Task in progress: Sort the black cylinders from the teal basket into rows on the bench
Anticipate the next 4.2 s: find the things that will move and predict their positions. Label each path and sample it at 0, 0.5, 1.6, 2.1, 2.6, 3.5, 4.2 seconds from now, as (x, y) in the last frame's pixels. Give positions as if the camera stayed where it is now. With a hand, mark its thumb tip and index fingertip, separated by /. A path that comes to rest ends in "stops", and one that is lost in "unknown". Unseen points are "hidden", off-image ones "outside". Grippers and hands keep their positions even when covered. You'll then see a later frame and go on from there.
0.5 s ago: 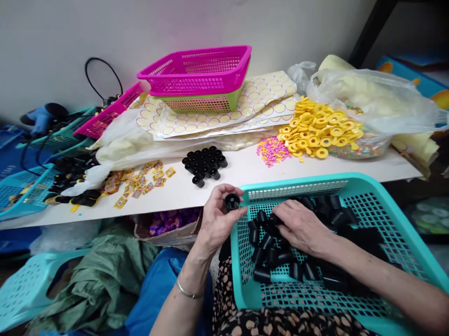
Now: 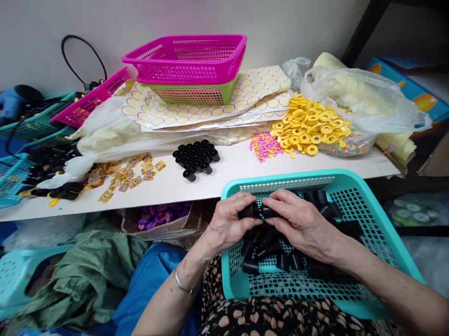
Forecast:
black plastic cylinder: (248, 213) (253, 216) hidden (172, 154) stops
right hand: (273, 218)/(259, 212) (259, 226)/(250, 205) (296, 217)/(291, 210) (289, 214)/(281, 209) (282, 215)/(274, 208) (304, 240)/(300, 219) (292, 236)/(293, 220)

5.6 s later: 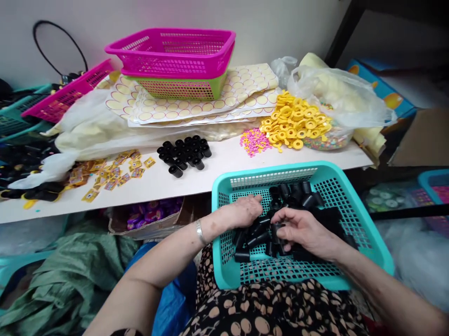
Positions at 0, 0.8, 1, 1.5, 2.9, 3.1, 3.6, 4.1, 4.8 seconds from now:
black plastic cylinder: (279, 230) (288, 219) (287, 221) (285, 220) (278, 224) (282, 224) stops
left hand: (250, 216)/(258, 220) (278, 222)/(280, 214) (280, 223)/(283, 218) (288, 223)/(292, 211) unknown
right hand: (277, 231)/(273, 225) (281, 228)/(276, 207) (280, 230)/(275, 204) (271, 232)/(272, 194) (276, 233)/(271, 223) (277, 232)/(273, 223) (277, 230)/(275, 221) (276, 229)/(277, 228) (274, 228)/(275, 226)

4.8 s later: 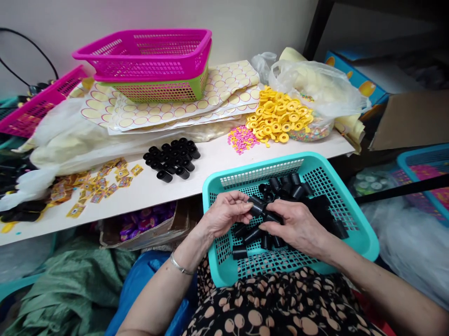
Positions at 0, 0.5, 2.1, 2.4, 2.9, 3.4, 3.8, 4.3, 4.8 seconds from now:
black plastic cylinder: (257, 206) (257, 209) (147, 179) (144, 179) hidden hidden hidden hidden hidden
left hand: (255, 206)/(251, 203) (256, 207)/(256, 200) (152, 179)/(151, 181) (160, 179)/(138, 182) (182, 161)/(138, 162) (191, 163)/(168, 154) (256, 196)/(264, 196) (266, 196)/(268, 192) (299, 228)/(293, 212)

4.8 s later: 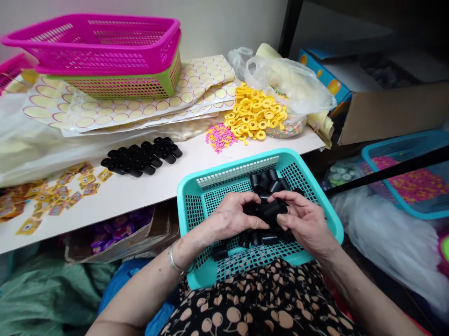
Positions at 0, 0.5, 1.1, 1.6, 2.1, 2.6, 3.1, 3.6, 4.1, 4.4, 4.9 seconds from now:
black plastic cylinder: (252, 208) (233, 196) (250, 205) (239, 198) (247, 205) (222, 198) (217, 205) (232, 211) (224, 208) (178, 190) (139, 190)
black plastic cylinder: (275, 209) (284, 205) (283, 215) (273, 214) (277, 217) (274, 214) (246, 231) (248, 200) (238, 204) (248, 199) (202, 175)
left hand: (270, 227)/(265, 211) (242, 208)/(244, 197) (259, 220)/(261, 211) (262, 198)/(249, 195) (275, 214)/(270, 201) (237, 208)/(230, 191) (227, 216)/(226, 198) (245, 224)/(249, 203) (242, 217)/(238, 190) (193, 196)/(181, 180) (150, 190)/(141, 185)
right hand: (278, 217)/(277, 196) (279, 215)/(277, 200) (280, 224)/(278, 206) (268, 222)/(268, 205) (268, 219)/(272, 191) (261, 219)/(263, 218) (246, 239)/(244, 238) (253, 198)/(252, 191) (237, 214)/(230, 197) (241, 208)/(243, 184) (200, 183)/(194, 171)

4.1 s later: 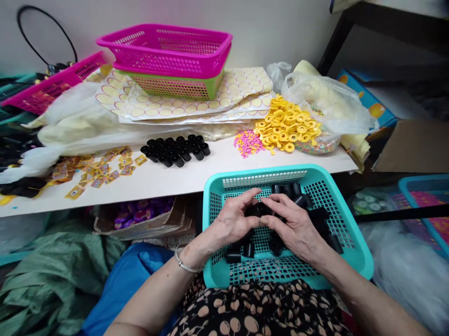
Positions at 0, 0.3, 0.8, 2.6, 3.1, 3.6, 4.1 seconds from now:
black plastic cylinder: (253, 210) (216, 184) (171, 179) hidden hidden hidden hidden
black plastic cylinder: (267, 209) (278, 206) (235, 175) hidden hidden hidden hidden
black plastic cylinder: hidden hidden hidden (309, 216) (333, 219) (318, 217) (323, 208)
black plastic cylinder: hidden hidden hidden hidden (288, 214) (295, 221) (268, 197)
left hand: (271, 223)/(268, 196) (228, 192)/(219, 176) (180, 180)/(173, 174) unknown
right hand: (265, 219)/(260, 201) (270, 214)/(274, 191) (232, 182)/(228, 170) (307, 225)/(303, 202) (345, 223)/(339, 203) (326, 222)/(325, 207) (328, 208)/(327, 198)

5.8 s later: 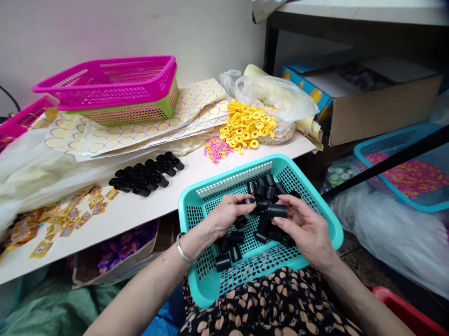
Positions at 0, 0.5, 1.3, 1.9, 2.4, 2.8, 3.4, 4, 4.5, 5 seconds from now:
black plastic cylinder: (248, 203) (246, 221) (149, 198) (159, 216) (209, 226) (212, 225) (218, 222) (228, 221) (154, 215) (135, 203)
black plastic cylinder: hidden hidden hidden (234, 234) (229, 227) (245, 205) (240, 216) (248, 217) hidden hidden
left hand: (257, 211)/(259, 206) (259, 203)/(255, 201) (159, 197)/(151, 192) (151, 197)/(159, 201) (209, 209)/(216, 217) unknown
right hand: (278, 222)/(279, 203) (274, 224)/(273, 207) (252, 221)/(248, 216) (242, 239)/(231, 236) (233, 237)/(225, 222) (244, 210)/(241, 195) (241, 226)/(234, 211) (243, 222)/(235, 206) (232, 222)/(224, 208) (230, 247)/(233, 241)

